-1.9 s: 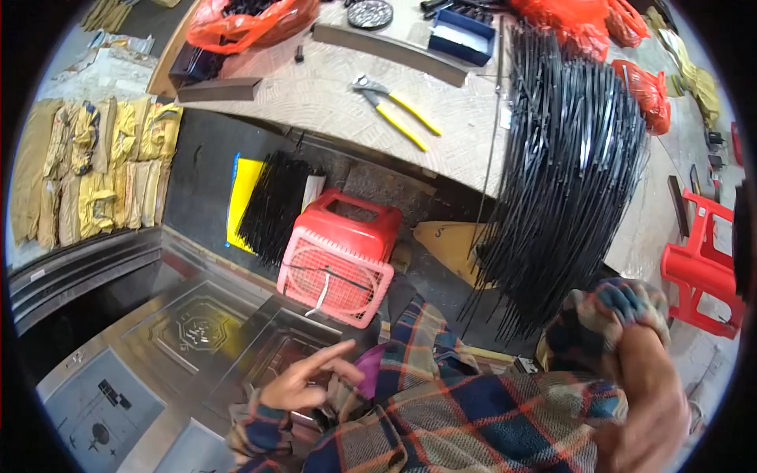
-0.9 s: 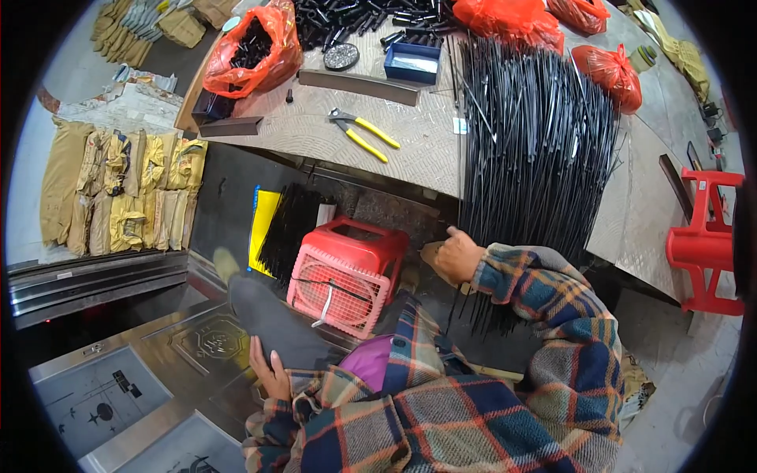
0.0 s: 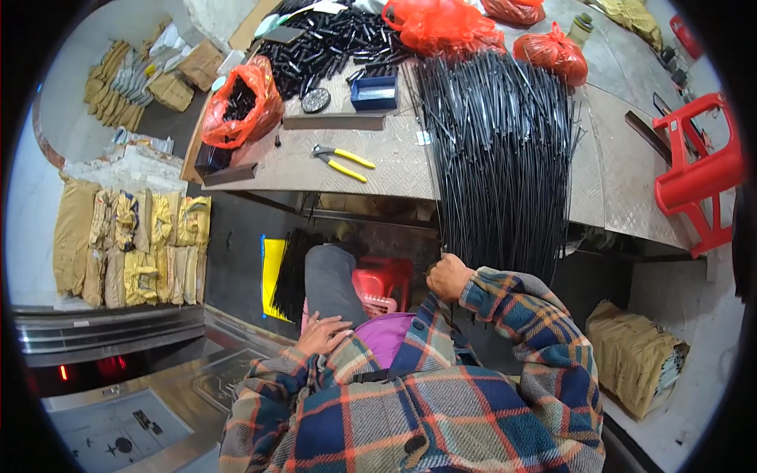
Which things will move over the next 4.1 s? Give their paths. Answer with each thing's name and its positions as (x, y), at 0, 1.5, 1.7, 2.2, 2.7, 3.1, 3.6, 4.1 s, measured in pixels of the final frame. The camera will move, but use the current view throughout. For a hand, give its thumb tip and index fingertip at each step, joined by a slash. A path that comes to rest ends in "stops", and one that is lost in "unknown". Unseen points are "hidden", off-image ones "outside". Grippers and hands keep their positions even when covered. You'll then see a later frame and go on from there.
left hand: (347, 335)/(349, 324) (343, 277)/(338, 275) (340, 265)/(335, 262) (336, 229)/(333, 225) (285, 294)/(286, 287) (343, 273)/(348, 268) stops
right hand: (443, 291)/(445, 286) (385, 176)/(397, 169) (378, 171)/(397, 170) (383, 185)/(396, 181) (387, 174)/(390, 181) (379, 165)/(380, 170) (375, 159)/(376, 155) (451, 379)/(487, 360)

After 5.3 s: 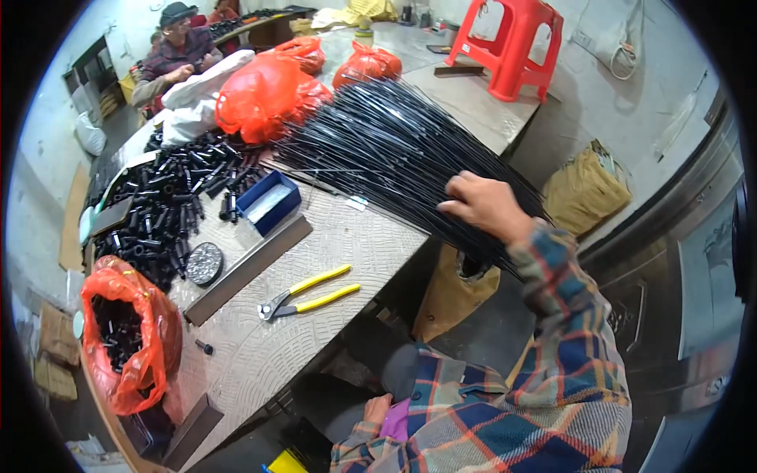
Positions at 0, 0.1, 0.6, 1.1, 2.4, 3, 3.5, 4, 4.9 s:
bundle of black umbrella ribs: hidden hidden (412, 179) (411, 122) (320, 85) (291, 219) (272, 239) (252, 218) (288, 239)
left hand: (396, 402)/(390, 403) (396, 399)/(391, 396) (435, 334)/(443, 315) (443, 223)/(427, 179) (449, 280)/(439, 235) (274, 198)/(295, 189) (251, 208)/(264, 196) (247, 209)/(263, 208) (268, 214)/(272, 190)
right hand: (453, 204)/(463, 191) (431, 201)/(447, 181) (424, 195)/(432, 186) (429, 133)/(433, 128) (315, 97)/(320, 104) (332, 248)/(320, 258) (308, 233)/(308, 231) (313, 181)/(313, 198) (321, 266)/(318, 265)

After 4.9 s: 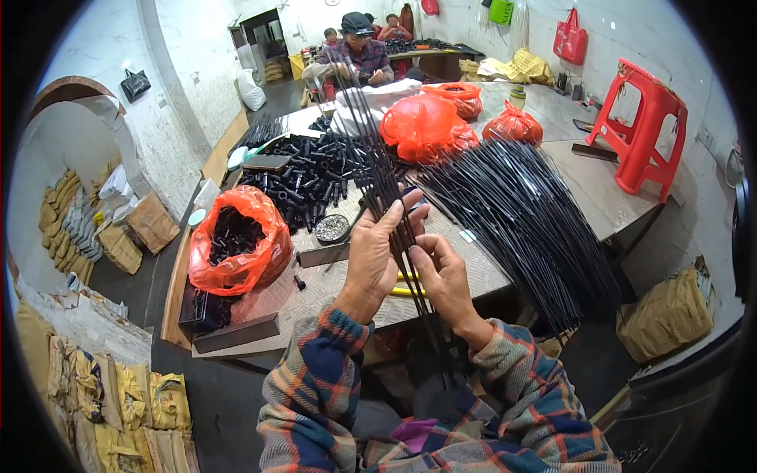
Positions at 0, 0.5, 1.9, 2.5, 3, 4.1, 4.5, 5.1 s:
bundle of black umbrella ribs: (399, 225) (379, 219) (379, 244) (380, 223) (362, 280) (371, 315) stops
left hand: (393, 202)/(401, 190) (387, 217)/(388, 199) (332, 230)/(312, 207) (377, 279)/(385, 269) (332, 219)/(354, 216) (374, 343)/(383, 307) (379, 341)/(383, 302) (382, 337)/(377, 300)
right hand: (412, 252)/(411, 252) (444, 132)/(447, 141) (380, 253)/(366, 255) (400, 283)/(381, 283) (378, 332)/(367, 330) (414, 219)/(414, 215) (409, 211)/(407, 210) (407, 216)/(404, 212)

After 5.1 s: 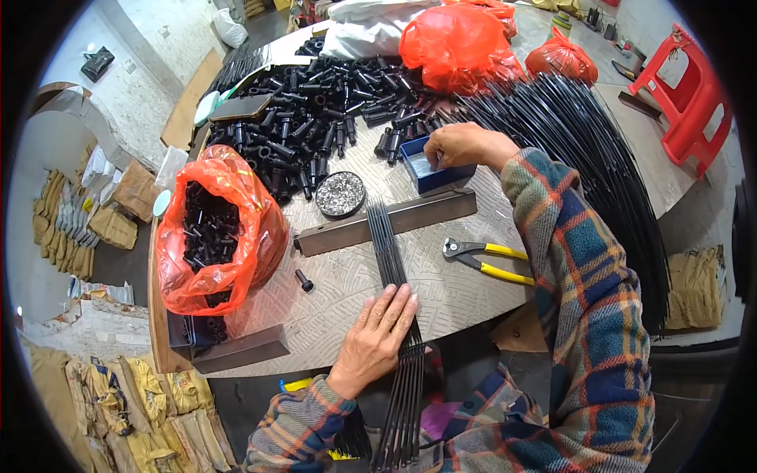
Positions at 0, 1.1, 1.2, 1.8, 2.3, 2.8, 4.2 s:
thin silver wire: hidden (388, 204) (386, 203) (377, 206) (370, 204) (387, 202) hidden
left hand: (418, 344)/(410, 299) (386, 337)/(406, 294) (385, 338)/(405, 294) (382, 336)/(404, 295) (383, 333)/(407, 292) (390, 337)/(408, 291) (418, 351)/(410, 298)
right hand: (440, 170)/(434, 164) (414, 206)/(402, 202) (411, 204)/(399, 201) (407, 206)/(389, 203) (394, 201)/(385, 197) (412, 201)/(407, 200) (439, 158)/(439, 155)

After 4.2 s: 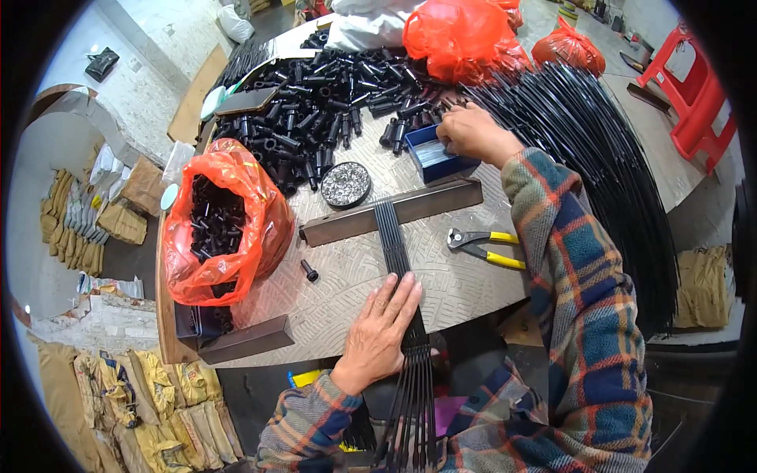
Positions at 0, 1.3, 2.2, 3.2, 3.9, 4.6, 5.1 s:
bundle of black umbrella ribs: (412, 319) hidden (403, 322) (411, 323) (413, 303) (407, 344) (416, 366)
thin silver wire: hidden (391, 201) (372, 206) (376, 206) (382, 197) (374, 266) hidden
right hand: (453, 144)/(453, 141) (433, 194)/(413, 189) (412, 192)/(404, 189) (406, 191)/(404, 186) (446, 143)/(443, 140) (517, 393)/(499, 406) (488, 356)/(466, 377)

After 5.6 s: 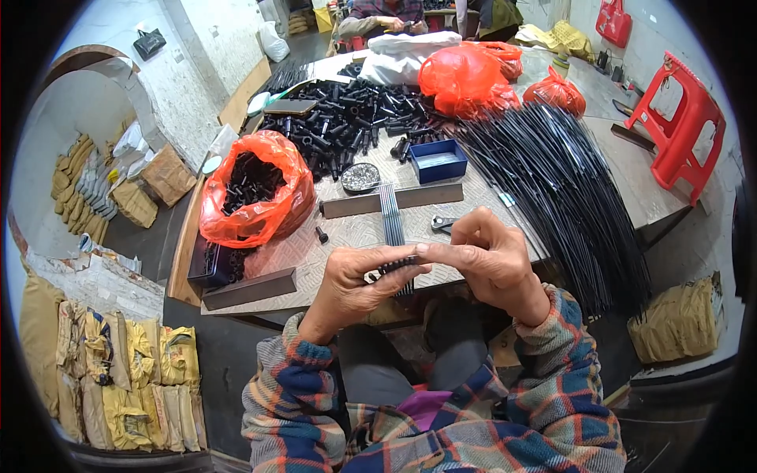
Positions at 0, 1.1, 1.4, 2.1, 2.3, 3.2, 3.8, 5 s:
bundle of black umbrella ribs: (396, 248) (385, 248) (385, 251) (489, 352) (486, 381) (392, 340) (398, 376) (392, 370)
thin silver wire: hidden hidden hidden hidden hidden (374, 317) (362, 368) (367, 311)
thin silver wire: (408, 257) (397, 264) (380, 277) hidden hidden hidden hidden (376, 315)
left hand: (413, 275)/(421, 250) (413, 286)/(420, 250) (418, 294)/(420, 256) (446, 321)/(455, 297) (440, 373)/(424, 358) (415, 369)/(407, 366) (384, 388)/(414, 367) (382, 317)/(394, 321)
right hand: (453, 256)/(422, 249) (450, 261)/(426, 249) (418, 276)/(396, 261) (600, 446)/(608, 426) (605, 467)/(613, 451) (407, 377)/(408, 372) (407, 347)/(376, 348) (370, 251)/(383, 241)

